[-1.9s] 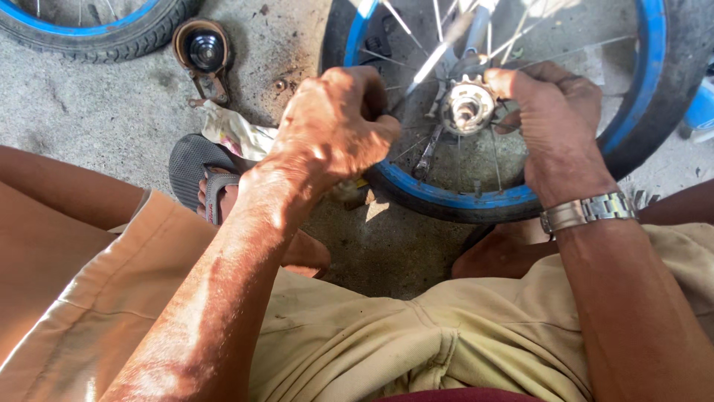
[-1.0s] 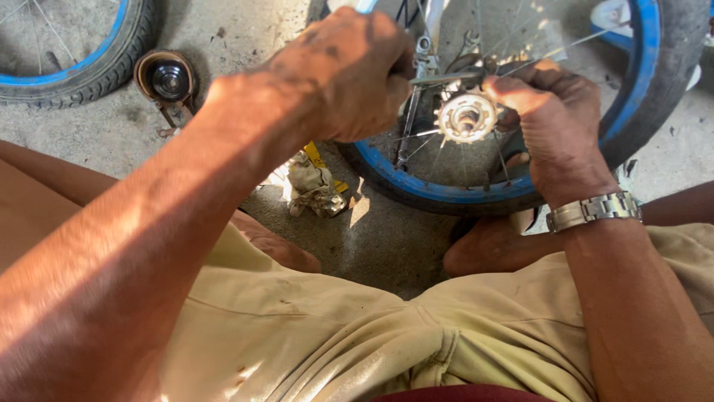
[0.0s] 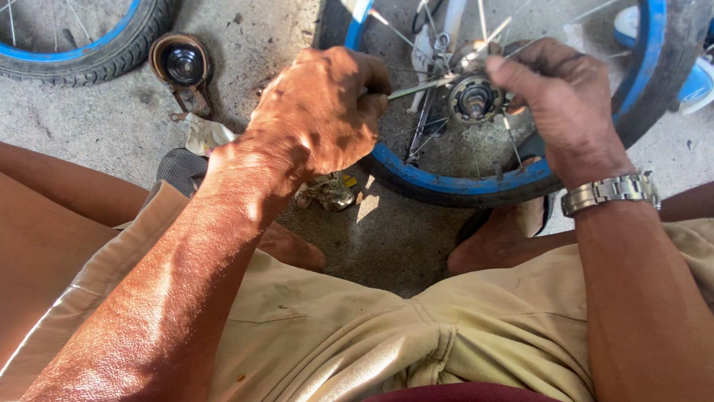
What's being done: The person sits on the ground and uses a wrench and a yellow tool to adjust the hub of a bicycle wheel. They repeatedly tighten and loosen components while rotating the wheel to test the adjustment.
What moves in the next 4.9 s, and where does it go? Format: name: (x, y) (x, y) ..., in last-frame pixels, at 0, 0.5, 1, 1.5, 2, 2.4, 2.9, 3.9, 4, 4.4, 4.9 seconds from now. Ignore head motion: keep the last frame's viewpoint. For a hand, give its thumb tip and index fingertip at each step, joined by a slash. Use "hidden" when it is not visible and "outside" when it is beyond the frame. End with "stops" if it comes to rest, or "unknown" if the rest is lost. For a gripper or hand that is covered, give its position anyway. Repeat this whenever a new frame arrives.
blue-rimmed bicycle wheel with sprocket: (491, 67) (474, 66) (476, 66) (471, 66) (470, 65) (467, 64) (463, 70) (465, 63) (464, 65) (488, 44) (474, 45)
screwdriver with dark handle: (402, 94) (381, 92) (378, 83) (375, 85) (375, 84) (377, 83) (376, 75) (384, 64) (383, 62) (392, 42) (385, 24)
left hand: (375, 99)/(382, 89) (341, 84)/(360, 87) (348, 90)/(363, 72) (347, 92)/(362, 73) (345, 91)/(362, 70) (349, 88)/(368, 72) (349, 82)/(367, 63) (352, 65)/(351, 49) (354, 60)/(349, 52) (375, 37)/(369, 18) (375, 11)/(361, 3)
right hand: (490, 69)/(502, 74) (460, 111)/(489, 67) (472, 103)/(487, 77) (470, 106)/(481, 72) (468, 108)/(478, 70) (464, 111)/(474, 75) (459, 112)/(473, 79) (443, 127)/(476, 79) (436, 124)/(472, 77) (464, 91)/(505, 48) (459, 78)/(492, 34)

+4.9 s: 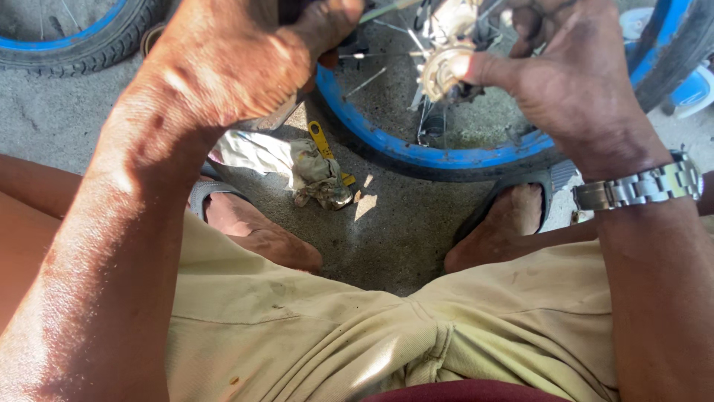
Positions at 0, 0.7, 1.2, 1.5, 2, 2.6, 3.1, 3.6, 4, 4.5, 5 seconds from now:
blue-rimmed bicycle wheel with sprocket: (471, 33) (456, 59) (416, 94) (419, 94) (414, 93) (409, 94) (412, 97) stops
screwdriver with dark handle: (377, 12) (360, 64) (343, 102) (371, 100) (374, 143) (376, 147) (390, 151) (392, 144) (395, 144) (398, 131) (396, 131)
left hand: outside (319, 64)/(317, 42) (319, 102)/(324, 90) (348, 103)/(356, 111) (367, 152)/(366, 148) (359, 168)/(373, 158) (380, 179)/(386, 177) (382, 172)/(386, 165) (384, 170)/(384, 166) (386, 158)/(384, 162) (386, 143)/(395, 166)
right hand: (455, 69)/(490, 22) (447, 104)/(470, 87) (420, 103)/(429, 76) (430, 96)/(435, 71) (429, 112)/(441, 97) (427, 116)/(437, 91) (440, 116)/(451, 96) (442, 116)/(452, 96) (446, 113)/(456, 92) (443, 116)/(453, 94) (437, 121)/(444, 90)

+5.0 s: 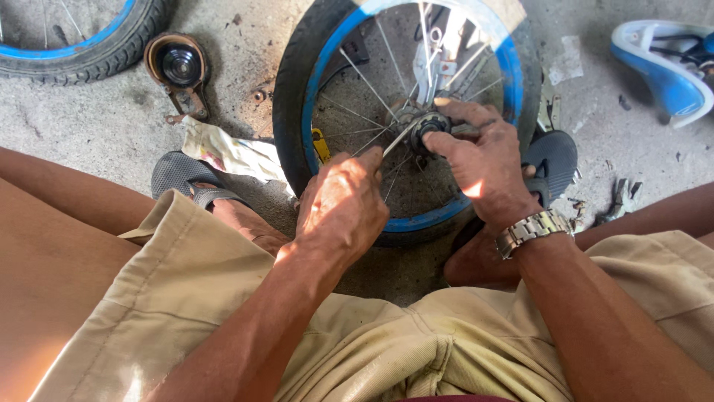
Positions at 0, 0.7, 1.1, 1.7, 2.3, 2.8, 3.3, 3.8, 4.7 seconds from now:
left hand: (381, 159)/(390, 181) (372, 183)/(373, 168) (367, 190)/(372, 168) (362, 186)/(366, 173) (367, 181)/(366, 174) (368, 180)/(371, 179) (375, 191)/(376, 186) (384, 192)/(383, 189) (372, 178)/(373, 175)
right hand: (430, 137)/(437, 108) (431, 134)/(440, 107) (430, 136)/(446, 90) (430, 136)/(447, 79) (433, 137)/(454, 112) (434, 134)/(449, 113) (433, 132)/(446, 114) (433, 134)/(449, 112) (432, 134)/(438, 107)

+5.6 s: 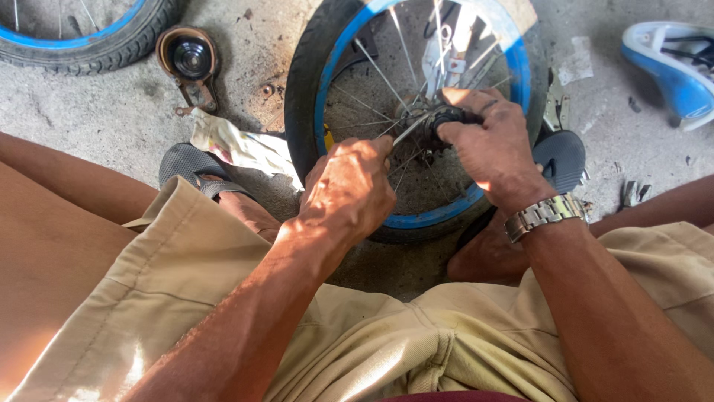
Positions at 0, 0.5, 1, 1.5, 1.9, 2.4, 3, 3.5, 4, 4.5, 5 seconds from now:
screwdriver with dark handle: (400, 137) (396, 136) (398, 140) (400, 130) (395, 134) (398, 133) (398, 132) (397, 119) (390, 145) (395, 137) (399, 130)
left hand: (388, 159)/(392, 155) (377, 167)/(381, 161) (377, 168)/(380, 159) (377, 155)/(386, 149) (371, 156)/(380, 157) (374, 159)/(382, 151) (373, 160)/(379, 156) (370, 150)/(366, 141) (365, 172)/(375, 156) (369, 164)/(376, 161) (379, 148)/(383, 152)
right hand: (442, 130)/(444, 101) (435, 132)/(438, 104) (442, 134)/(457, 100) (441, 131)/(458, 109) (439, 130)/(452, 104) (438, 132)/(449, 104) (438, 133)/(441, 107) (440, 127)/(455, 81) (438, 130)/(459, 112) (442, 129)/(458, 108) (435, 134)/(452, 104)

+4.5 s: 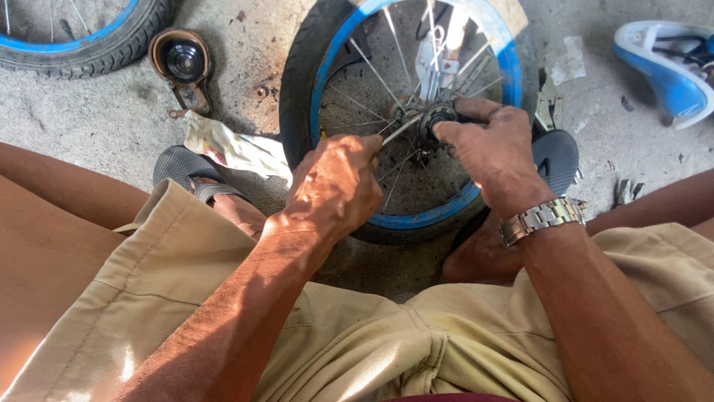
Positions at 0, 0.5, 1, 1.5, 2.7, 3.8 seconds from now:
left hand: (365, 164)/(373, 161) (376, 148)/(380, 151) (368, 172)/(374, 164) (367, 175)/(374, 174) (376, 164)/(383, 167) (368, 165)/(372, 164)
right hand: (439, 129)/(455, 108) (432, 134)/(449, 103) (439, 131)/(455, 112) (440, 125)/(451, 109) (439, 128)/(452, 109) (439, 129)/(445, 96)

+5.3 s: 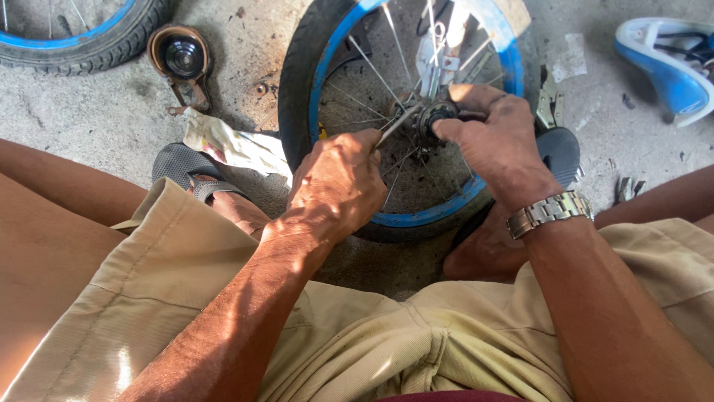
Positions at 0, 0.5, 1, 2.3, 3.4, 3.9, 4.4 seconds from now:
left hand: (370, 155)/(377, 152) (373, 166)/(378, 162) (370, 157)/(382, 156) (375, 155)/(385, 156) (384, 146)/(390, 150) (380, 150)/(386, 149) (377, 151)/(378, 153)
right hand: (439, 129)/(444, 108) (442, 130)/(459, 106) (440, 127)/(442, 107) (447, 130)/(451, 104) (440, 127)/(453, 100) (440, 129)/(446, 101) (435, 129)/(451, 120)

